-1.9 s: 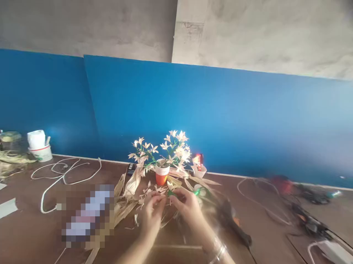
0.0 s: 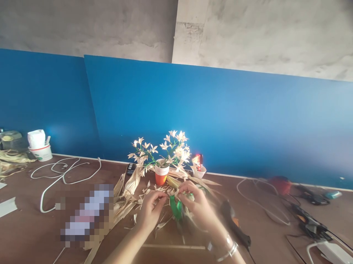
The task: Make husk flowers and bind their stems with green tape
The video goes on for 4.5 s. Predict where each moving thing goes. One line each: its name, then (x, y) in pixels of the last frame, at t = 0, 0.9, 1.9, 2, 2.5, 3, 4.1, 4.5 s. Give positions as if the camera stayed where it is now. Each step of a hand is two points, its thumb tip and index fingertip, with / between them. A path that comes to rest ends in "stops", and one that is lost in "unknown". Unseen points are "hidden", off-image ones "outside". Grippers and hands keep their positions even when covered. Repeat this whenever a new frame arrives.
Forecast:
small husk flower on a wire stem: (172, 193) (171, 199) (160, 190) (161, 191) (163, 191) (165, 193) (165, 191) (160, 190)
green tape: (175, 207) (179, 213) (169, 194) (169, 195) (168, 198) (169, 199) (173, 197) (173, 194)
left hand: (164, 196)/(167, 199) (170, 204)/(170, 202) (164, 193)/(165, 194) (165, 194)/(166, 194) (166, 196)/(166, 200) (167, 197)/(166, 204) (164, 195)/(165, 197) (161, 191)/(166, 190)
right hand: (179, 193)/(178, 196) (173, 197)/(173, 202) (173, 194)/(170, 197) (173, 193)/(170, 186) (173, 196)/(171, 201) (174, 196)/(171, 199) (174, 195)/(171, 192) (160, 201)/(156, 208)

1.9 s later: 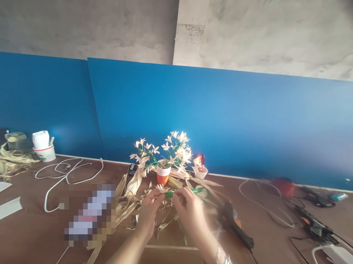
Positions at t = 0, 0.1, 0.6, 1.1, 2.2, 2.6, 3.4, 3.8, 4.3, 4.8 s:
left hand: (165, 194)/(166, 194) (167, 195)/(168, 195) (168, 197)/(168, 201) (169, 198)/(168, 204) (166, 195)/(167, 198) (163, 192)/(168, 191) unknown
right hand: (175, 195)/(172, 198) (175, 194)/(172, 187) (175, 197)/(173, 201) (176, 197)/(173, 200) (176, 196)/(173, 192) (161, 202)/(158, 209) (167, 202)/(161, 204) (168, 204)/(161, 209) (164, 203)/(161, 209) (172, 193)/(174, 201)

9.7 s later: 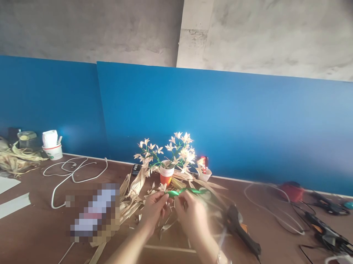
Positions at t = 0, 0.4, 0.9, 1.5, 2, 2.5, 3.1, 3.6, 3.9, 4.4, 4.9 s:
small husk flower on a wire stem: (164, 190) (173, 200) (173, 202) (174, 195) (171, 194) (173, 197) stops
green tape: (176, 193) (180, 214) (183, 224) (182, 218) (181, 216) (181, 218) (181, 221) (178, 219) (180, 219) (180, 220) (182, 223)
left hand: (171, 194)/(171, 200) (176, 210)/(171, 215) (177, 217)/(172, 220) (179, 203)/(173, 206) (174, 198)/(168, 203) (174, 203)/(172, 203) (177, 205)/(172, 205) (177, 206)/(173, 209) (177, 204)/(174, 205) (175, 205)/(173, 208) (173, 205)/(172, 210)
right hand: (177, 198)/(176, 203) (177, 205)/(175, 203) (175, 210)/(173, 211) (174, 198)/(174, 203) (173, 201)/(177, 205) (176, 202)/(175, 203) (171, 202)/(175, 207) (172, 200)/(176, 205) stops

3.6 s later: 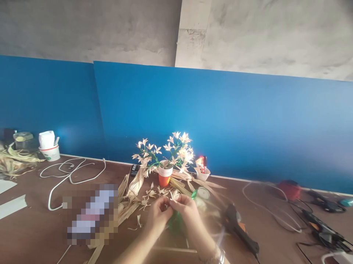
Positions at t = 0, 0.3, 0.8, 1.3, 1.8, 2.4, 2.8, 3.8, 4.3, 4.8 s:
small husk flower on a wire stem: (174, 197) (173, 196) (173, 198) (172, 197) (173, 196) (173, 196) (173, 194) (168, 193) (168, 191) (177, 200)
left hand: (176, 206)/(172, 209) (175, 204)/(173, 205) (174, 205)/(172, 208) (172, 204)/(171, 210) (174, 204)/(172, 208) (176, 204)/(174, 210) (176, 204)/(171, 208) (172, 199)/(166, 202) (172, 201)/(167, 204) (175, 212)/(174, 211)
right hand: (170, 200)/(175, 205) (169, 200)/(174, 205) (169, 201)/(175, 206) (168, 199)/(176, 205) (168, 198)/(174, 204) (170, 198)/(175, 204) (175, 201)/(174, 205) (170, 200)/(173, 206) (173, 199)/(173, 202) (177, 206)/(176, 210)

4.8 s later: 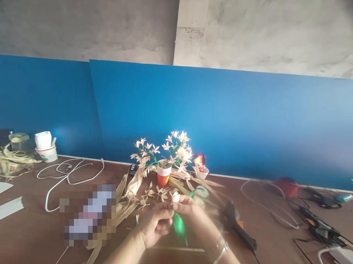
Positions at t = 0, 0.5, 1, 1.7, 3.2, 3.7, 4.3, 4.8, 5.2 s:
small husk flower on a wire stem: (175, 199) (173, 195) (171, 194) (173, 194) (175, 204) (176, 204) (177, 204) (176, 202) (170, 193)
green tape: (179, 223) (178, 220) (173, 215) (174, 214) (178, 223) (177, 222) (180, 225) (180, 223) (191, 194)
left hand: (173, 211)/(172, 210) (177, 204)/(171, 204) (174, 202)/(169, 206) (174, 200)/(170, 206) (176, 220)/(176, 218) (177, 213)/(177, 218) (180, 216)/(177, 221) (178, 213)/(174, 217) (171, 201)/(169, 204)
right hand: (175, 205)/(174, 209) (171, 199)/(174, 203) (167, 198)/(172, 204) (168, 198)/(174, 202) (179, 210)/(183, 211) (179, 211)/(186, 212) (180, 212)/(182, 214) (177, 208)/(183, 211) (173, 201)/(172, 209)

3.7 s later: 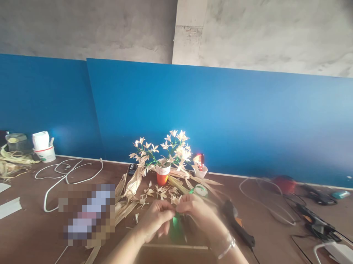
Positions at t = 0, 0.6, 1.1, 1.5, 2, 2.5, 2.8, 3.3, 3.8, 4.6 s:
small husk flower on a wire stem: (175, 202) (176, 202) (175, 201) (170, 192) (165, 191) (164, 190) (164, 191) (164, 193) (163, 193) (165, 191)
green tape: (176, 221) (179, 223) (179, 222) (190, 192) stops
left hand: (176, 211)/(176, 216) (179, 214)/(176, 219) (177, 211)/(173, 216) (170, 200)/(168, 203) (169, 198)/(168, 201) (167, 194)/(167, 199) (168, 195)/(167, 198) (169, 196)/(167, 205) (168, 195)/(165, 205) (168, 193)/(166, 205)
right hand: (178, 210)/(185, 210) (179, 210)/(181, 212) (176, 207)/(182, 209) (172, 199)/(171, 208) (170, 200)/(171, 205) (169, 198)/(171, 207) (168, 196)/(170, 204) (174, 205)/(171, 210) (171, 203)/(168, 208) (167, 202)/(171, 210)

